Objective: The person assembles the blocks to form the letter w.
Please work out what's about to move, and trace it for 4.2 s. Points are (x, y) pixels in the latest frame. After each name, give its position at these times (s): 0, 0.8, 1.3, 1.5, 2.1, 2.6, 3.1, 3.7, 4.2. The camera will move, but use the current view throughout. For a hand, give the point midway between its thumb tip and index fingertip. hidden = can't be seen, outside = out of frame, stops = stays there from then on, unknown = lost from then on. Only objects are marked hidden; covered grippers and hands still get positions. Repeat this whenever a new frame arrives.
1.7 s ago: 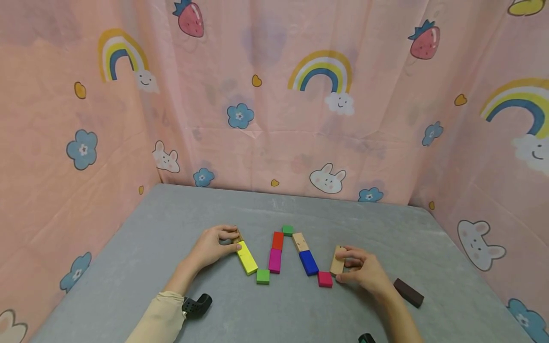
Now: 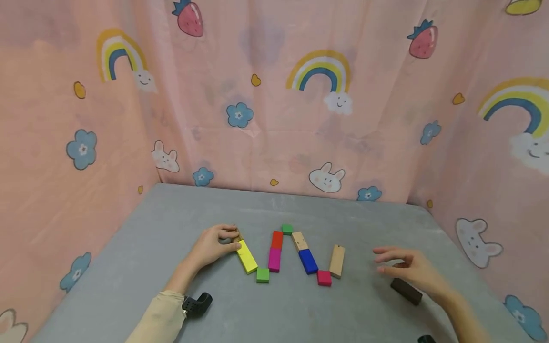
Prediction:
dark brown rectangular block: (407, 292) (407, 292) (407, 292) (407, 293) (405, 291) (402, 289) (393, 284) (376, 250) (355, 236)
right hand: (382, 261) (424, 284) (421, 292) (420, 294) (416, 291) (412, 287) (402, 281) (380, 248) (359, 234)

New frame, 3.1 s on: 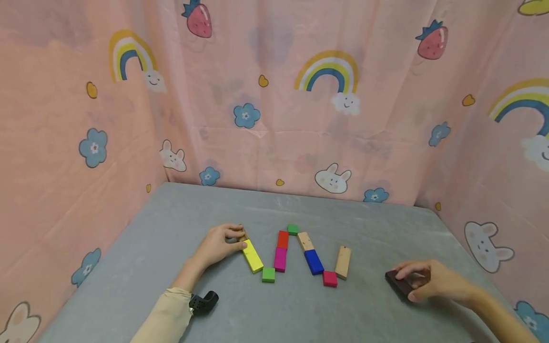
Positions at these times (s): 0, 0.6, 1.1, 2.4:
dark brown rectangular block: (400, 286) (383, 252) (361, 237) hidden
right hand: (409, 284) (387, 250) (365, 235) unknown

